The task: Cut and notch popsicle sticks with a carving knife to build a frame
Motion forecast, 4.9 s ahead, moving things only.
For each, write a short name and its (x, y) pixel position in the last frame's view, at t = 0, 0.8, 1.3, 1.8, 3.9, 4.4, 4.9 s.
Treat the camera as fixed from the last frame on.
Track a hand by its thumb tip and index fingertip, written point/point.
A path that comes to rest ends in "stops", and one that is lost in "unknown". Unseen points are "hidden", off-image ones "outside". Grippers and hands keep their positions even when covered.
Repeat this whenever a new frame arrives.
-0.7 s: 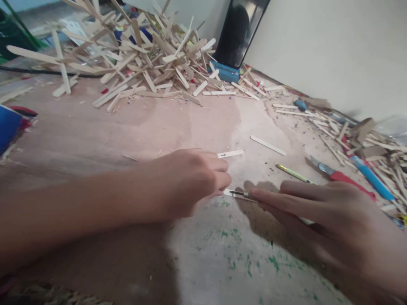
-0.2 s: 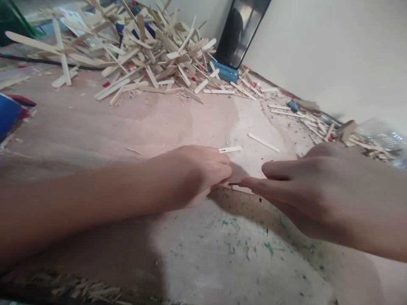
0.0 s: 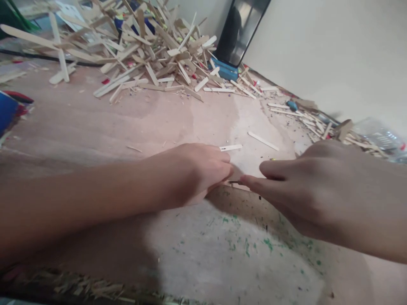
wooden-handled carving knife: (235, 182) (246, 186) (234, 184) (270, 195) (251, 186) (256, 188) (258, 190)
left hand: (215, 179)/(212, 187) (217, 178)/(214, 189) (218, 177)/(211, 188) (208, 180)/(208, 192) (216, 189)/(206, 203) unknown
right hand: (272, 182)/(247, 186) (273, 194)/(249, 186) (269, 197)/(259, 206) (271, 190)/(252, 197) (260, 192)/(240, 186) (257, 197)/(238, 189) (256, 196)/(248, 214)

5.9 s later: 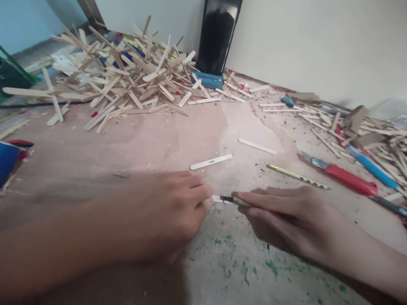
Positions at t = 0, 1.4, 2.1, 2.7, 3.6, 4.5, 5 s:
wooden-handled carving knife: (245, 203) (241, 203) (242, 203) (241, 207) (243, 202) (241, 199) (233, 199)
popsicle stick with edge notch: (218, 199) (216, 198) (220, 199) (223, 196) (225, 194) (217, 195) (213, 196)
left hand: (197, 212)/(197, 217) (198, 204)/(200, 215) (212, 193)/(210, 202) (214, 187)/(209, 199) (217, 192)/(209, 199) (200, 187)/(196, 206) (203, 182)/(202, 202)
right hand: (250, 209)/(227, 198) (246, 206)/(226, 200) (247, 207)/(228, 200) (246, 210)/(226, 204) (245, 205)/(225, 199) (245, 204)/(227, 194) (240, 207)/(226, 200)

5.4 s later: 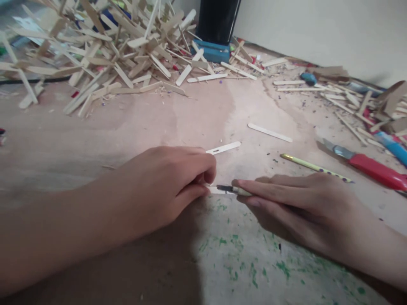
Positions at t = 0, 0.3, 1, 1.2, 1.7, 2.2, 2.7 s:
wooden-handled carving knife: (244, 192) (262, 184) (265, 180) (268, 182) (286, 170) (278, 184) (280, 195)
popsicle stick with edge notch: (218, 191) (225, 191) (227, 193) (227, 203) (225, 206) (224, 222) (225, 214)
left hand: (201, 182)/(202, 191) (205, 183)/(201, 195) (209, 179)/(214, 202) (200, 193)/(207, 217) (214, 193)/(206, 210) (208, 205)/(201, 225) (211, 202)/(208, 216)
right hand: (253, 199)/(232, 187) (265, 186)/(244, 177) (273, 180)/(246, 177) (271, 183)/(249, 177) (280, 174)/(284, 175) (277, 181)/(256, 179) (276, 194)/(250, 189)

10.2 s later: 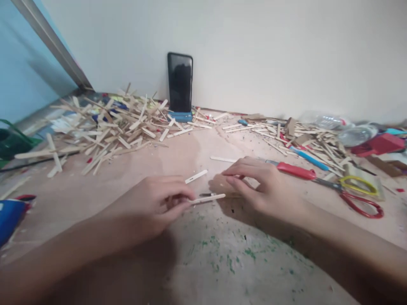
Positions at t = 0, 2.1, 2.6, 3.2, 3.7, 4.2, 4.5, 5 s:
popsicle stick with edge notch: (203, 200) hidden hidden (179, 143) (185, 146) (193, 171) (201, 170) (207, 169)
popsicle stick with center slot: (196, 176) hidden hidden (196, 160) (195, 165) (194, 170) stops

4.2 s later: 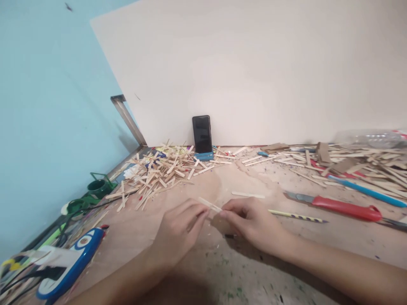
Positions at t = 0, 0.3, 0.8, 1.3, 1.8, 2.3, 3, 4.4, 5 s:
wooden-handled carving knife: (233, 236) (233, 236) (233, 236) (233, 236) (233, 236) (245, 227) (236, 231) (232, 229) (231, 234)
popsicle stick with edge notch: (211, 208) (217, 208) (222, 207) (225, 224) (241, 260) (233, 258) (228, 259) (228, 254) (228, 253)
popsicle stick with center slot: (214, 207) (212, 210) (212, 209) (217, 217) (231, 214) stops
left hand: (204, 208)/(208, 214) (209, 214)/(214, 219) (210, 219)/(218, 224) (209, 220)/(216, 229) (230, 263)/(230, 273) (223, 257)/(221, 266) (215, 248)/(216, 269) (211, 247)/(217, 267) (209, 249)/(217, 269)
right hand: (216, 212)/(222, 229) (213, 214)/(220, 231) (210, 216)/(223, 235) (218, 187)/(219, 215) (221, 197)/(237, 208) (251, 230)/(254, 238) (257, 247)/(237, 247) (259, 247)/(237, 245) (258, 248)/(240, 252)

